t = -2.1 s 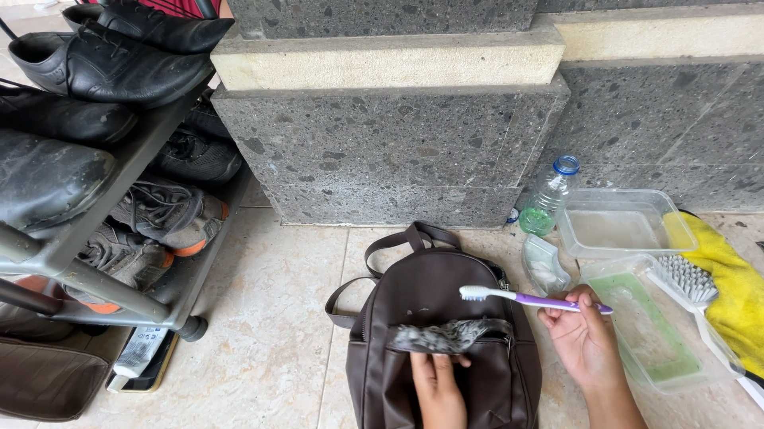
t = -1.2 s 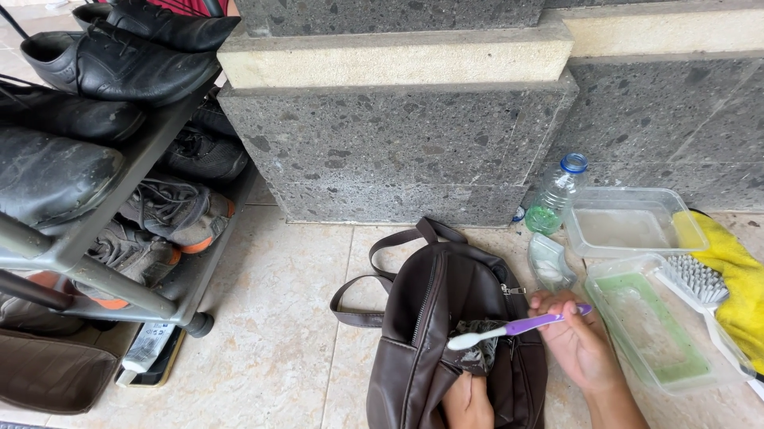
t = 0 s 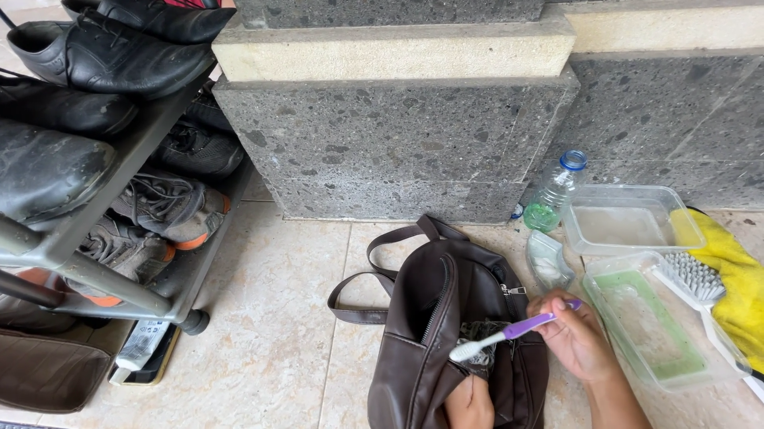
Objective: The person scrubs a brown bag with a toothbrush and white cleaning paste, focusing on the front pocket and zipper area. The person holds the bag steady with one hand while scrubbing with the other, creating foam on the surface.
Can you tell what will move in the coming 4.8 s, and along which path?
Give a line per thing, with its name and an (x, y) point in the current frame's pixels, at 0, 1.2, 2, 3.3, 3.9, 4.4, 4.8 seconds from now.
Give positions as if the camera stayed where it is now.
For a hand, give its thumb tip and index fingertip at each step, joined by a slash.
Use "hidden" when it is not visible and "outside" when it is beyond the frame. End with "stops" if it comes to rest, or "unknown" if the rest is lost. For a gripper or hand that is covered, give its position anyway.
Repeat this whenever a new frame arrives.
purple and white toothbrush: (516, 329) (514, 334) (526, 328) (511, 324) (507, 330) (496, 332) (513, 337)
right hand: (553, 307)/(544, 314) (554, 309)/(544, 320) (561, 307)/(552, 315) (554, 306)/(544, 313) (547, 309)/(539, 314) (539, 315)/(528, 318) (545, 313)/(537, 317)

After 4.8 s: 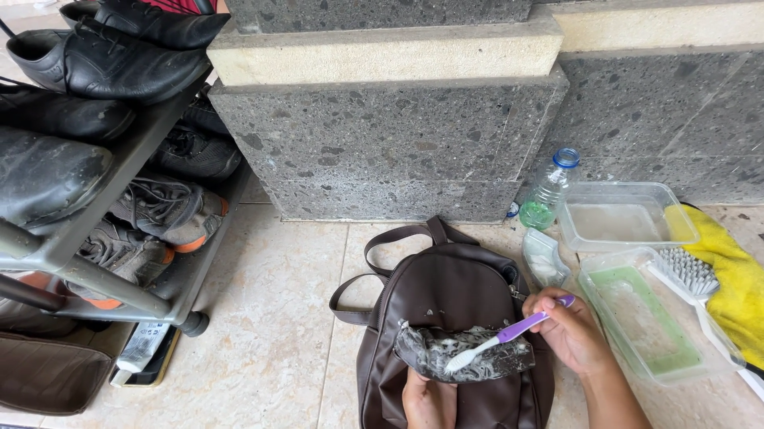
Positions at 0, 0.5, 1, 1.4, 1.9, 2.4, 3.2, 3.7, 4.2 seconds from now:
purple and white toothbrush: (510, 332) (495, 327) (538, 322) (544, 323) (550, 322) (556, 314) (554, 309) (554, 306) (547, 324)
left hand: (432, 360)/(436, 338) (415, 366)/(421, 341) (416, 362)/(423, 341) (415, 360)/(423, 343) (419, 357)/(427, 347) (431, 351)/(438, 346) (482, 327)/(483, 342) (468, 344)/(477, 346) (462, 355)/(468, 354)
right hand: (541, 308)/(533, 312) (536, 323)/(526, 318) (581, 302)/(567, 308) (591, 300)/(579, 308) (597, 295)/(587, 309) (615, 288)/(595, 308) (612, 285)/(593, 305) (601, 293)/(593, 310) (582, 297)/(582, 323)

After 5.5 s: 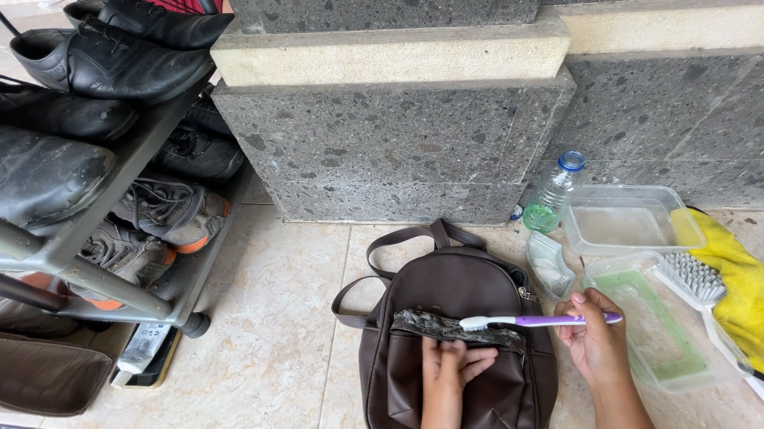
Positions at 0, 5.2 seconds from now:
purple and white toothbrush: (540, 321) (513, 342)
right hand: (573, 296)/(573, 316) (546, 344)/(553, 348)

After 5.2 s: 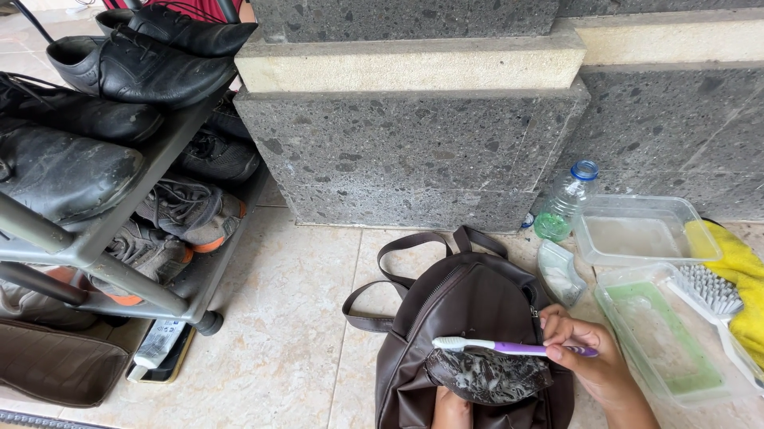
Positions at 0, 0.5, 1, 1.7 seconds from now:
purple and white toothbrush: (514, 348) (538, 354) (527, 354) (517, 357)
right hand: (548, 351)/(555, 355) (568, 349)/(583, 355) (556, 350)/(571, 357) (546, 364)/(557, 363)

